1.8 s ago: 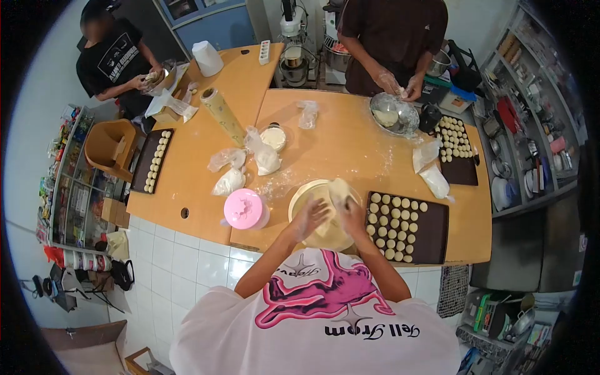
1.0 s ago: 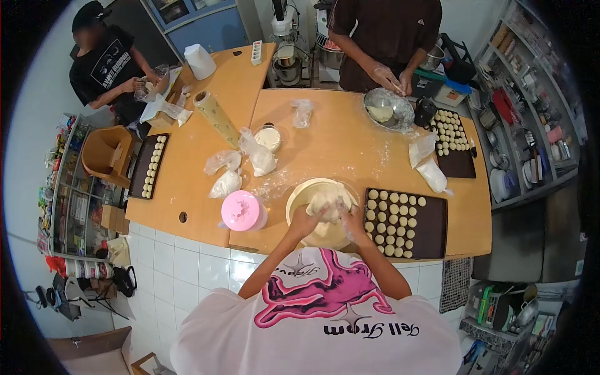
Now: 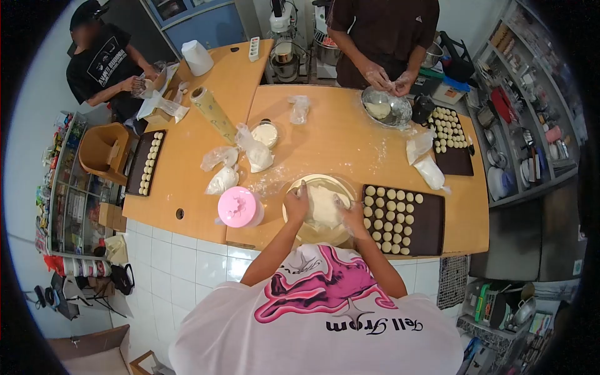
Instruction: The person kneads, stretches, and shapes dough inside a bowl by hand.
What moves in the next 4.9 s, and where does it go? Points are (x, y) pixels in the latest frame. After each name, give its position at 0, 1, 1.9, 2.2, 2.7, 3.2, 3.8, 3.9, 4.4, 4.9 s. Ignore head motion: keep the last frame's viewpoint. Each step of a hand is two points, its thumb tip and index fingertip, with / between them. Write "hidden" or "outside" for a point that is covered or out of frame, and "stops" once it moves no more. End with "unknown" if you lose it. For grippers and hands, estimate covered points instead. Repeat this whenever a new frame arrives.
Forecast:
left hand: (304, 183)/(302, 197) (311, 186)/(309, 189) (305, 189)/(312, 192) (307, 183)/(318, 186) (308, 185)/(306, 200) (298, 187)/(301, 190) (304, 179)/(307, 199) (303, 178)/(305, 200) (294, 184)/(297, 186) (300, 183)/(315, 185)
right hand: (336, 198)/(338, 198) (330, 196)/(328, 193) (325, 208)/(323, 196) (319, 222)/(321, 201) (336, 194)/(338, 192) (329, 199)/(334, 196) (328, 196)/(328, 193) (333, 193)/(334, 193) (333, 195)/(336, 189) (335, 197)/(343, 185)

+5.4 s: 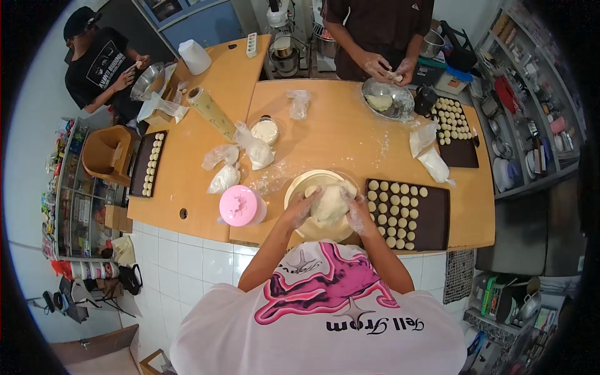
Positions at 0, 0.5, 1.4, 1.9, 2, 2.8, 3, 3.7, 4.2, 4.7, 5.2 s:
large lump of pale dough: (330, 202) (323, 214) (331, 213) (327, 213) (330, 213) (318, 191) (311, 205) (310, 202) (309, 200) (311, 198) (312, 195)
left hand: (316, 185)/(320, 195) (328, 214)/(323, 211) (332, 212)/(322, 215) (327, 205)/(323, 213) (327, 205)/(322, 213) (285, 190)/(307, 185) (279, 191)/(311, 183) unknown
right hand: (343, 191)/(339, 186) (331, 205)/(331, 188) (338, 200)/(337, 207) (331, 209)/(331, 206) (334, 206)/(332, 206) (317, 216)/(313, 197) (321, 223)/(318, 209) (330, 212)/(328, 207) (316, 211)/(314, 199) (320, 215)/(315, 201) (317, 215)/(314, 195)

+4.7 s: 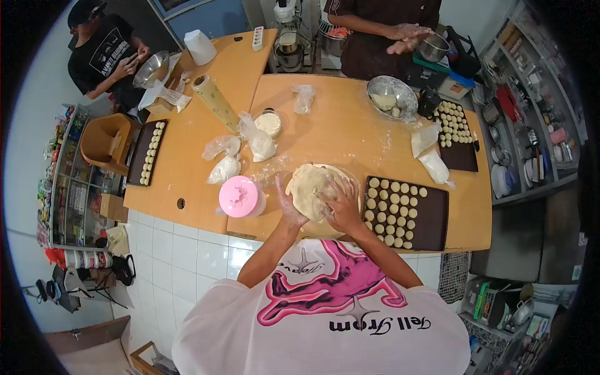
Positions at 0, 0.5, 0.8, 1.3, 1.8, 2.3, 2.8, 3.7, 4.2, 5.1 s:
large lump of pale dough: (313, 191) (315, 188) (317, 184) (323, 179) (324, 177) (322, 180) (326, 182) (325, 185) (334, 192) (325, 191)
right hand: (322, 209)/(318, 194) (319, 208)/(317, 188) (324, 204)/(326, 183) (333, 197)/(334, 179) (328, 197)/(331, 177) (329, 196)/(332, 175) (340, 185)/(339, 180) (328, 195)/(333, 180) (350, 183)/(353, 177) (331, 192)/(334, 185)

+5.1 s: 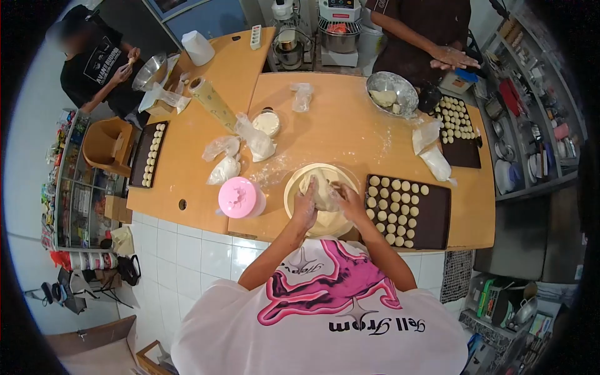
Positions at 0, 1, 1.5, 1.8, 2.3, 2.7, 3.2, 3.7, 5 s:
large lump of pale dough: (323, 191) (325, 190) (327, 186) (330, 203) (329, 205) (328, 204) (329, 202) (326, 200) (328, 192)
left hand: (312, 180)/(317, 178) (303, 184)/(308, 167) (307, 184)/(310, 167) (312, 196)/(319, 191) (315, 199)/(319, 196) (320, 207)/(321, 196) (312, 202)/(315, 195) (301, 201)/(297, 202) (328, 194)/(333, 196)
right hand: (330, 192)/(333, 185) (335, 207)/(336, 187) (345, 187)/(341, 192) (347, 189)/(345, 201) (338, 204)/(338, 197) (341, 203)/(336, 194) (347, 197)/(343, 190) (358, 204)/(355, 198) (333, 174)/(327, 171)

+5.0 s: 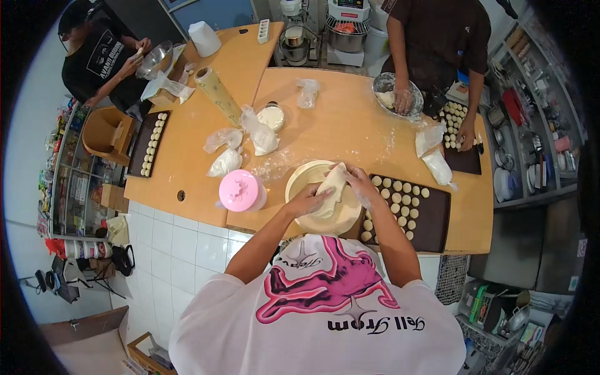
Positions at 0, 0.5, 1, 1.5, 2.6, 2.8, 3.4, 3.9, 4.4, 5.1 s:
large lump of pale dough: (331, 189) (330, 192) (313, 171) (309, 175) (313, 183) (314, 186) (324, 208) (327, 204) stops
left hand: (332, 192)/(336, 193) (334, 191)/(337, 189) (301, 163)/(314, 159) (306, 167)/(303, 164) (314, 176)/(314, 171) (310, 177)/(315, 168) (312, 190)/(310, 199) (316, 182)/(306, 199) (322, 177)/(314, 194) (324, 171)/(316, 187)
right hand: (338, 171)/(332, 168) (335, 171)/(328, 174) (324, 182)/(328, 168) (324, 175)/(325, 175) (318, 180)/(321, 175) (319, 181)/(322, 179) (320, 194)/(326, 198) (322, 188)/(337, 197) (322, 190)/(337, 198) (319, 195)/(326, 188)

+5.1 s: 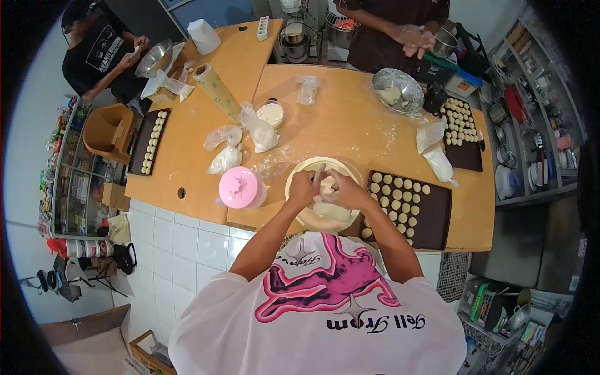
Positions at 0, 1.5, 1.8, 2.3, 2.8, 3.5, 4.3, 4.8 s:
large lump of pale dough: (330, 201) (330, 180) (332, 173) (331, 172) (327, 172) (318, 186) (322, 182) (315, 183)
left hand: (324, 167)/(316, 184) (331, 145)/(317, 165) (337, 141)/(321, 161) (329, 134)/(313, 156) (327, 138)/(309, 160) (326, 148)/(312, 163) (311, 171)/(315, 168) (299, 167)/(307, 165)
right hand: (319, 192)/(326, 185) (354, 154)/(349, 172) (355, 155)/(342, 163) (356, 151)/(345, 163) (347, 150)/(339, 164) (319, 169)/(326, 178) (330, 176)/(336, 181) (324, 180)/(329, 183)

